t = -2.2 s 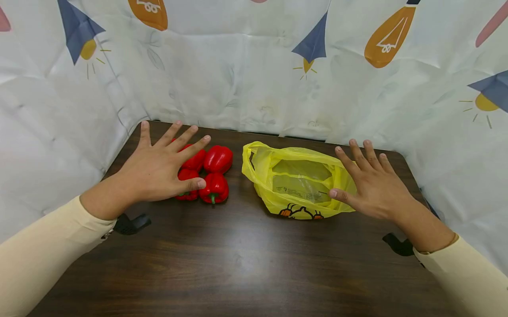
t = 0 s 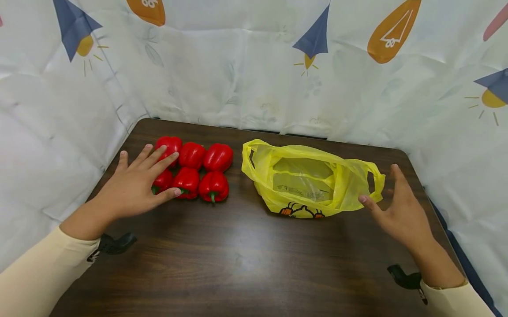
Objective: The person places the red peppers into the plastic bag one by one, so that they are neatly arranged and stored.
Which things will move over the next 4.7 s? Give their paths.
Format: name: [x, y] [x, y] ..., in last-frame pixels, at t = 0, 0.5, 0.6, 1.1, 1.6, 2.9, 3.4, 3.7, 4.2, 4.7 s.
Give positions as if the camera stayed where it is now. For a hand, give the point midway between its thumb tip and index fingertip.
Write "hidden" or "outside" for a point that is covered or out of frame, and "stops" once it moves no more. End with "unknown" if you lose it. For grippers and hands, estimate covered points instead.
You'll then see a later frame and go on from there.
red bell pepper: [161, 181] [161, 181] [161, 181] [161, 181] [161, 181] [156, 182] [156, 182] [153, 179] [163, 171] [189, 170]
left hand: [167, 172] [152, 175] [149, 176] [144, 179] [141, 181] [142, 179] [141, 181] [136, 178] [147, 172] [174, 171]
right hand: [374, 182] [372, 190] [370, 191] [364, 199] [367, 199] [373, 193] [370, 197] [368, 197] stops

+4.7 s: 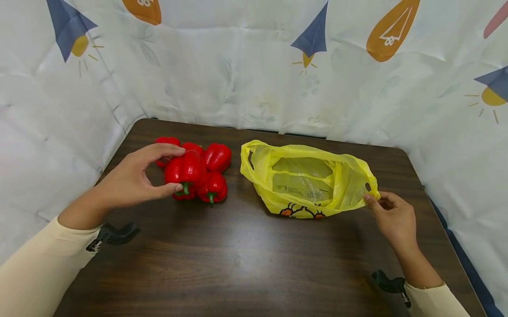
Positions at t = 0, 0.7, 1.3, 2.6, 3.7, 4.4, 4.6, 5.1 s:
red bell pepper: [185, 172] [214, 170] [237, 169] [273, 171] [278, 177] [274, 183] stops
left hand: [171, 172] [200, 169] [226, 170] [264, 170] [271, 176] [268, 184] [269, 182] [259, 178]

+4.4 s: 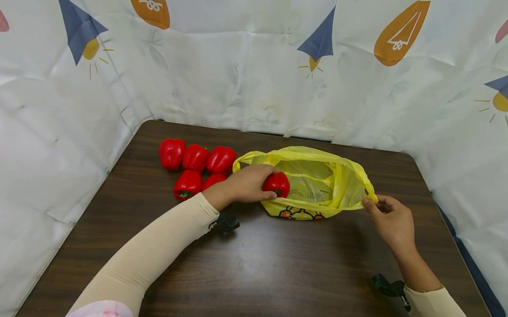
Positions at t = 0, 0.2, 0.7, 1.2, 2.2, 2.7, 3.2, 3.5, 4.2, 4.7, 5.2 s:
red bell pepper: [172, 154] [172, 154] [172, 154] [172, 154] [172, 154] [172, 154] [173, 153] [173, 153] [175, 139] [196, 138] [216, 140]
left hand: [270, 185] [271, 184] [261, 179] [232, 171] [175, 151] [159, 152] [159, 155] [159, 155] [160, 140] [181, 139] [202, 142]

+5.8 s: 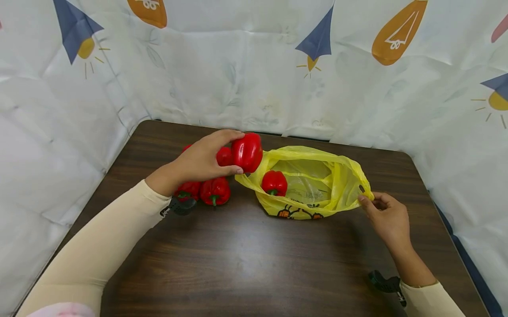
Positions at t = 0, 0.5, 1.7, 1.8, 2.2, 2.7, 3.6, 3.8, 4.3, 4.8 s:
red bell pepper: [247, 152] [266, 158] [274, 155] stops
left hand: [234, 153] [256, 160] [267, 154] [268, 154] [265, 153] [263, 149] [227, 158] [216, 161] [193, 172] [177, 183]

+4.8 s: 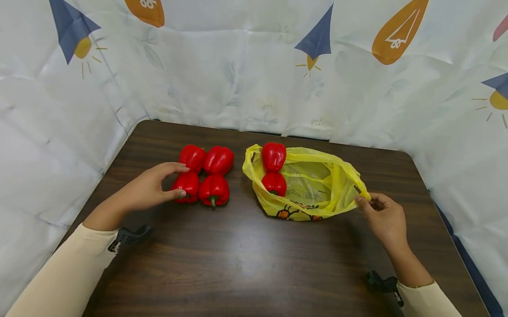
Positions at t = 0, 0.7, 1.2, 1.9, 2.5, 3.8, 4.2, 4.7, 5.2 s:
red bell pepper: [186, 187] [185, 188] [184, 182] [217, 172] [250, 174] [296, 181] [301, 183] [300, 190] [298, 192]
left hand: [176, 184] [171, 188] [169, 181] [202, 172] [237, 175] [286, 183] [293, 185] [294, 193] [291, 193]

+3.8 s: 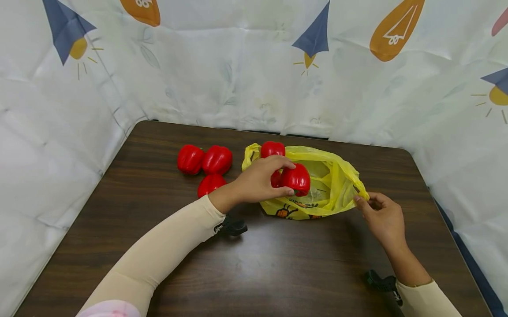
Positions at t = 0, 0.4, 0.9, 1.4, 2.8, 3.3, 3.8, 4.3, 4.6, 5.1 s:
red bell pepper: [295, 180] [300, 182] [299, 189] stops
left hand: [285, 182] [292, 184] [293, 191] [291, 192] [220, 170] [187, 162] [175, 161] stops

